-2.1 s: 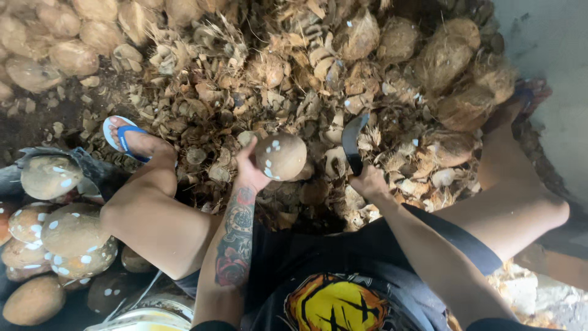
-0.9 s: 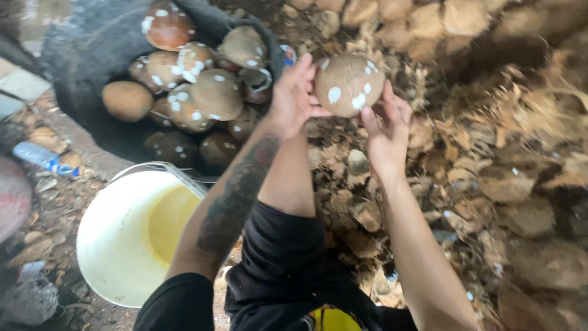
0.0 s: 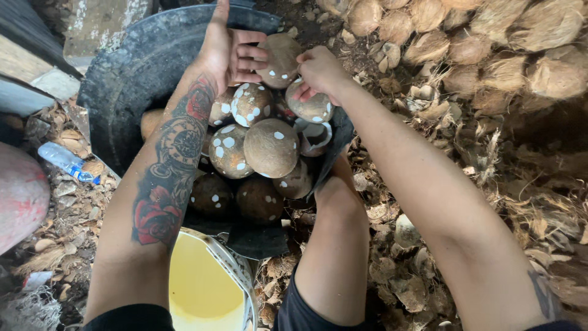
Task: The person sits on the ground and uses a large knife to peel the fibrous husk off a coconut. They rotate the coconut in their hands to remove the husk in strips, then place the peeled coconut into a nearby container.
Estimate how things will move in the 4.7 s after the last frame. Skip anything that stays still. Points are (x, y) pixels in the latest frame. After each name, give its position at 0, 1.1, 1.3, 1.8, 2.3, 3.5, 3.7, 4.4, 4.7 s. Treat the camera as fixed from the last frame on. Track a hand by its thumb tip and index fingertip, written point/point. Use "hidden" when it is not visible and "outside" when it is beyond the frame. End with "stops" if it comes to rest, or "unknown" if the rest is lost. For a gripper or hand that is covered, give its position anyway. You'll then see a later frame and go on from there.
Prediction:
peeled coconut with white spots: (278, 61) hidden hidden hidden (344, 118) stops
fibrous brown coconut: hidden (466, 201) (474, 206) (467, 231) outside outside outside outside outside
left hand: outside/(268, 37) (451, 219)/(445, 178) (445, 219)/(451, 176) (436, 233)/(432, 200) (430, 262)/(438, 256) outside/(432, 311) outside/(431, 313) (435, 278)/(432, 256) (433, 277)/(424, 281)
right hand: (305, 69)/(301, 57) outside outside outside outside/(520, 319) (442, 317)/(447, 316) (444, 309)/(440, 312) outside outside

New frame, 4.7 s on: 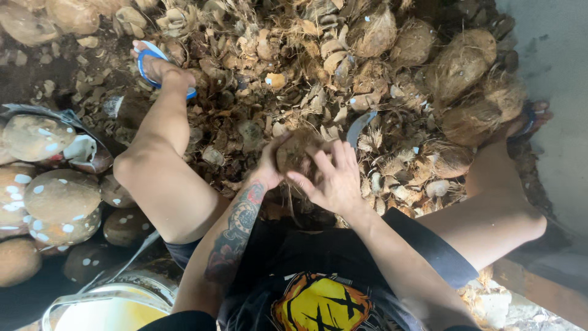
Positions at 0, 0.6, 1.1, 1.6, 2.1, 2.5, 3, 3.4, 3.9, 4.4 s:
fibrous brown coconut: (300, 158) (303, 159) (302, 160) (334, 160) (339, 148) (314, 165) (325, 153) (349, 142) (354, 161) (319, 164)
bunch of husk fibers: hidden hidden (333, 102) (445, 59) (416, 82) (390, 101) (355, 128) (408, 69) (437, 59) outside
left hand: (289, 133)/(300, 139) (304, 146)/(315, 156) (298, 128)/(314, 138) (307, 115)/(324, 123) (311, 110)/(330, 118) (312, 127)/(322, 138) (323, 120)/(328, 120) (329, 140)/(349, 111) (348, 166)/(355, 139) (294, 144)/(327, 135)
right hand: (291, 177)/(305, 152) (317, 109)/(307, 144) (406, 35)/(361, 78) (536, 53)/(491, 68) (356, 90)/(352, 74) (298, 141)/(307, 150) (352, 75)/(363, 112) (479, 24)/(469, 43) (518, 19)/(505, 7) outside

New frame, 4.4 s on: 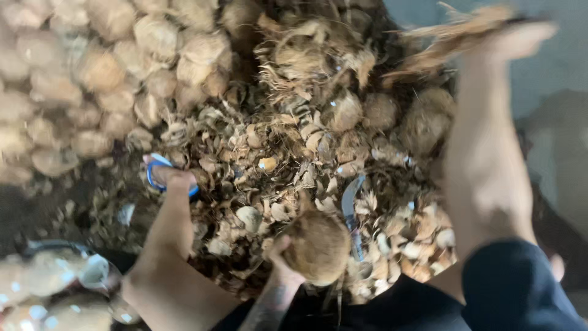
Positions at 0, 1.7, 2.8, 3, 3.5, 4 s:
large curved knife: (350, 211) (350, 211) (349, 212) (349, 208) (339, 242) (395, 314)
fibrous brown coconut: (315, 246) (291, 218) (263, 214) (273, 226) (275, 221) (273, 220)
bunch of husk fibers: (455, 37) (330, 32) hidden hidden hidden hidden
left hand: (287, 233)/(317, 216) (278, 206)/(279, 200) (219, 225)/(233, 216) (247, 219)/(261, 210) stops
right hand: (511, 34)/(489, 28) (337, 33)/(344, 29) (350, 237)/(362, 231) (346, 229)/(359, 223) (347, 253)/(337, 244) (338, 310)/(342, 309)

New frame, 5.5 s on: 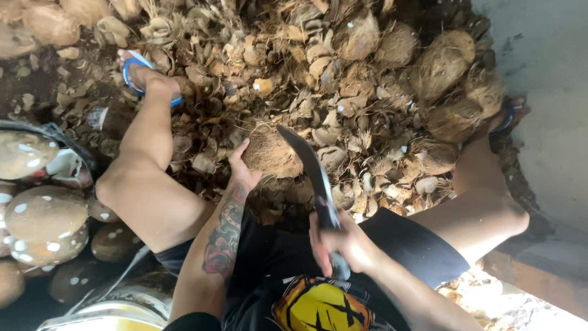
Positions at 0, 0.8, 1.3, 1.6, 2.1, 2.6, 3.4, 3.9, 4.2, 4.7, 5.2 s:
large curved knife: (315, 179) (351, 188) (423, 208) (324, 179) (307, 183) (386, 209) (318, 168) (325, 182) (445, 267) (429, 190) (296, 173)
fibrous brown coconut: (271, 152) (271, 146) (257, 137) (263, 150) (263, 145) (257, 144) (253, 155) (251, 143) (261, 149) (260, 155) (261, 144)
left hand: (249, 132)/(260, 130) (251, 134)/(261, 135) (231, 129)/(253, 125) (237, 136)/(255, 136) (236, 131)/(255, 132) (232, 133)/(250, 131) (225, 116)/(252, 118) (224, 126)/(248, 129) (230, 130)/(250, 132) (238, 136)/(247, 134) (230, 128)/(250, 123)
right hand: (309, 236)/(317, 256) (314, 213)/(315, 213) (330, 224)/(333, 231) (313, 200)/(317, 215) (310, 215)/(315, 215) (318, 211)/(321, 216) (327, 212)/(330, 221) (323, 211)/(326, 219) (322, 216)/(322, 217) (325, 209)/(326, 214) (307, 219)/(316, 228)

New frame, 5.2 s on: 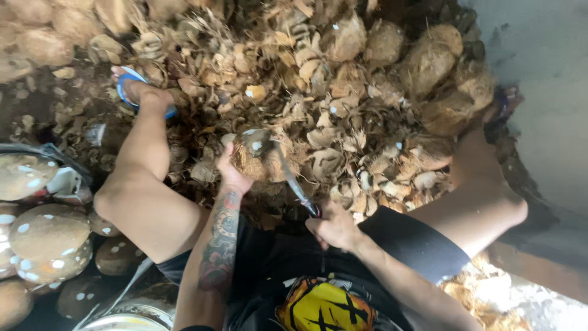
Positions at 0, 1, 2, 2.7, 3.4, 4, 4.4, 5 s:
large curved knife: (292, 180) (296, 183) (471, 210) (288, 187) (320, 200) (301, 180) (289, 182) (296, 180)
left hand: (224, 142)/(244, 135) (229, 139)/(247, 139) (231, 146)/(250, 144) (234, 148)/(252, 149) (223, 147)/(245, 145) (216, 140)/(239, 135) (229, 144)/(243, 142) (226, 146)/(245, 145)
right hand: (306, 226)/(317, 234) (310, 215)/(317, 217) (316, 213)/(321, 211) (306, 214)/(312, 215) (314, 215)/(317, 224) (310, 216)/(316, 221) (304, 213)/(310, 221) (303, 217)/(309, 216)

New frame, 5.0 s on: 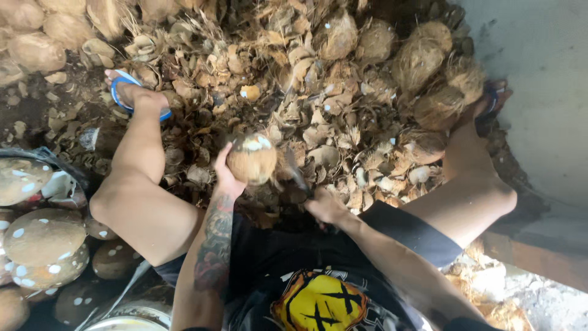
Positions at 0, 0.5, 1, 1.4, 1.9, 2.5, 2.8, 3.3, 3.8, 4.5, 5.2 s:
large curved knife: (298, 175) (296, 177) (442, 252) (310, 167) (289, 172) (296, 170) (331, 160) (301, 169) (316, 162) (315, 150) (431, 180)
fibrous brown coconut: (253, 159) (252, 156) (259, 155) (260, 156) (258, 155) (259, 158) (258, 156) (261, 157) (254, 166) (244, 147) (256, 161)
left hand: (227, 143)/(246, 142) (229, 147)/(252, 146) (241, 145)/(246, 154) (233, 142)/(248, 138) (234, 140)/(254, 139) (235, 139)/(254, 144) (232, 138)/(252, 141) (237, 141)/(258, 144) (220, 140)/(247, 141) (219, 135)/(237, 134) (235, 145)/(245, 145)
right hand: (306, 211)/(311, 210) (315, 210)/(321, 212) (312, 209)/(315, 212) (309, 203)/(318, 210) (305, 216)/(317, 228) (308, 203)/(316, 202) (324, 205)/(329, 208) (303, 221)/(310, 231) (323, 197)/(333, 211) (321, 198)/(328, 214) (325, 206)/(322, 206)

